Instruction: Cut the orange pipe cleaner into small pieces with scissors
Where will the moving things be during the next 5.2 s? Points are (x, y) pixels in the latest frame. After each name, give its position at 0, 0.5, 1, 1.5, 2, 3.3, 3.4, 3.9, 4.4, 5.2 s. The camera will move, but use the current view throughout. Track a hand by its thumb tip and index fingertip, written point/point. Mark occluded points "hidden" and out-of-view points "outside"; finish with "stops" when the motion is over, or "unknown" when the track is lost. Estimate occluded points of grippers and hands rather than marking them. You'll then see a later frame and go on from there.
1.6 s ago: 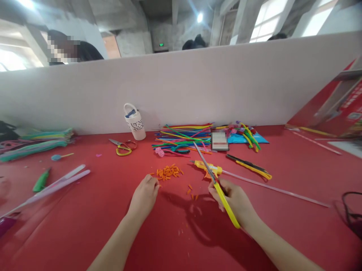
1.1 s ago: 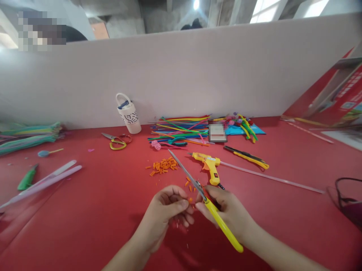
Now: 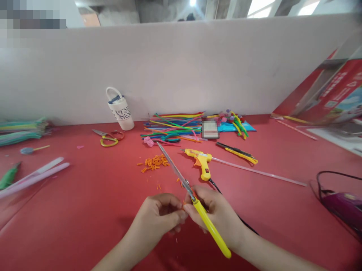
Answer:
large scissors with yellow and red handles: (194, 199) (187, 207) (199, 196) (196, 194) (199, 200) (184, 203) (184, 203) (184, 203) (184, 201) (203, 187)
short orange pipe cleaner piece: (184, 208) (183, 210) (173, 195) (181, 199) (185, 209) (144, 173) (144, 173) (143, 173) (143, 172) (187, 208)
left hand: (185, 212)/(182, 216) (176, 212)/(180, 219) (174, 200)/(171, 202) (181, 203)/(182, 212) (181, 213)/(180, 214) (145, 178)/(147, 181) (146, 178)/(147, 180) (146, 177)/(147, 180) (147, 176)/(148, 179) (186, 207)/(188, 213)
right hand: (188, 208)/(192, 209) (184, 215)/(196, 216) (189, 210)/(197, 211) (186, 202)/(190, 205) (188, 207)/(194, 208) (188, 213)/(191, 205) (188, 213)/(190, 206) (187, 213)/(191, 207) (186, 213)/(191, 208) (186, 198)/(189, 205)

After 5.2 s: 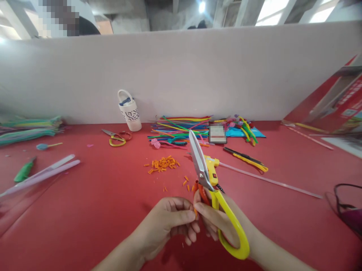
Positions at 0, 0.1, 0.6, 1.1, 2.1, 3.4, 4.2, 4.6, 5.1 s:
large scissors with yellow and red handles: (213, 192) (211, 192) (201, 201) (193, 204) (192, 204) (205, 197) (203, 201) (192, 204) (193, 205)
short orange pipe cleaner piece: (196, 212) (195, 212) (173, 185) (157, 177) (155, 176) (195, 214) (190, 206) (159, 180) (155, 175)
left hand: (195, 212)/(198, 217) (195, 211)/(196, 215) (176, 190)/(174, 195) (161, 180)/(161, 185) (158, 178)/(159, 182) (198, 218)/(197, 225) (190, 207)/(188, 210) (162, 182)/(161, 186) (158, 180)/(158, 183)
right hand: (196, 202)/(197, 209) (195, 202)/(200, 211) (195, 211)/(208, 212) (192, 212)/(201, 212) (196, 212)/(199, 206) (194, 209)/(198, 212) (195, 210)/(206, 212) (188, 216)/(201, 212) (191, 214)/(200, 209)

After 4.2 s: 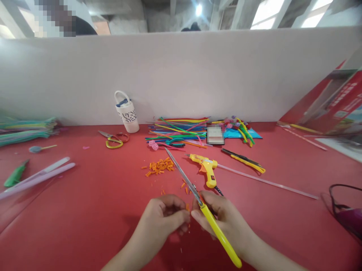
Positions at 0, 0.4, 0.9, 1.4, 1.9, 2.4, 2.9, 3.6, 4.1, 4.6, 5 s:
large scissors with yellow and red handles: (201, 205) (190, 207) (191, 208) (191, 208) (191, 207) (209, 193) (203, 199) (192, 206) stops
short orange pipe cleaner piece: (188, 210) (156, 183) (152, 179) (152, 180) (151, 179) (186, 205) (194, 217) (153, 180) (152, 182) stops
left hand: (188, 211)/(186, 214) (160, 186)/(158, 190) (155, 183)/(155, 186) (154, 182)/(155, 187) (154, 183)/(155, 186) (188, 209)/(188, 216) (197, 221)/(194, 223) (158, 182)/(160, 184) (154, 181)/(157, 184) stops
right hand: (193, 214)/(204, 216) (186, 220)/(200, 215) (189, 218)/(198, 213) (189, 216)/(199, 213) (190, 216)/(201, 214) (193, 204)/(194, 206) (192, 215)/(199, 219) (189, 217)/(202, 214) (191, 213)/(200, 209) (194, 215)/(202, 212) (195, 211)/(203, 212)

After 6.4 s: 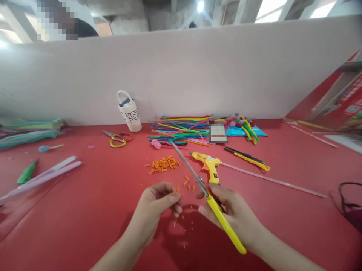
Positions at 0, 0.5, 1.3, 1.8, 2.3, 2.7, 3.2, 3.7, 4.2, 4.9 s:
large scissors with yellow and red handles: (208, 196) (192, 206) (192, 206) (192, 205) (210, 197) (206, 201) (206, 174) (210, 171) (208, 176) (189, 192)
short orange pipe cleaner piece: (176, 193) (155, 179) (154, 179) (154, 179) (177, 193) (191, 215) (194, 188) (194, 188) (194, 188) hidden
left hand: (181, 194)/(177, 196) (158, 179)/(159, 183) (157, 179)/(156, 181) (156, 179)/(157, 181) (180, 194)/(178, 197) (199, 217)/(195, 221) (168, 203)/(175, 201) (154, 178)/(157, 175) (164, 169)/(168, 173) (186, 201)/(179, 197)
right hand: (197, 207)/(210, 209) (192, 213)/(202, 212) (194, 212)/(202, 211) (192, 211)/(202, 211) (194, 201)/(195, 202) (192, 210)/(201, 214) (206, 186)/(211, 188) (209, 181)/(216, 184) (207, 186)/(215, 188) (181, 202)/(191, 205)

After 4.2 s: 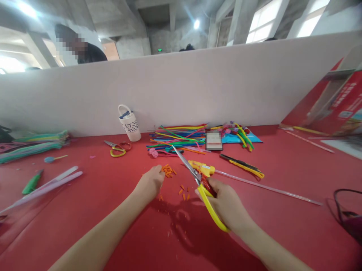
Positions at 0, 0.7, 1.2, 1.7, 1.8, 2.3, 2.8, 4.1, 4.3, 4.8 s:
large scissors with yellow and red handles: (200, 184) (179, 201) (183, 206) (188, 205) (187, 208) (191, 207) (186, 214) stops
short orange pipe cleaner piece: hidden (176, 209) (179, 215) (183, 217) (183, 220) (173, 205) (149, 188) (146, 187) stops
left hand: (161, 178)/(164, 182) (178, 210)/(172, 206) (177, 220)/(177, 214) (179, 220)/(182, 220) (181, 222)/(182, 224) (175, 211)/(171, 210) (150, 192)/(149, 193) (148, 190)/(147, 191) (148, 190)/(147, 191) (148, 189)/(147, 188)
right hand: (200, 195)/(207, 196) (171, 210)/(181, 213) (183, 217)/(187, 217) (187, 218)/(193, 218) (187, 219)/(194, 219) (182, 215)/(192, 214) (181, 224)/(193, 218) (179, 225)/(192, 220) (180, 225)/(192, 221) (188, 221)/(195, 218)

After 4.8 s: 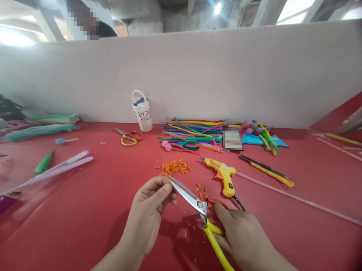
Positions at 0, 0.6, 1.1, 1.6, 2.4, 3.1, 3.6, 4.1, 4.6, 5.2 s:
large scissors with yellow and red handles: (204, 215) (226, 205) (221, 212) (205, 217) (204, 217) (204, 215) (224, 211) (217, 216) (205, 214) (206, 218)
short orange pipe cleaner piece: (166, 181) (209, 226) (202, 214) (168, 180) (166, 181) (166, 180) (209, 225) (189, 199) (168, 181) (168, 180)
left hand: (170, 186)/(170, 184) (211, 232)/(211, 232) (204, 219)/(200, 221) (171, 186)/(169, 189) (170, 186)/(167, 191) (169, 184)/(168, 188) (211, 231)/(212, 235) (193, 204)/(188, 208) (171, 185)/(170, 190) (171, 187)/(172, 190)
right hand: (208, 223)/(216, 222) (210, 218)/(211, 225) (211, 217)/(222, 224) (200, 226)/(214, 223) (203, 229)/(212, 221) (205, 220)/(216, 224) (210, 219)/(211, 224) (209, 225)/(225, 228) (206, 224)/(215, 222) (201, 229)/(214, 225)

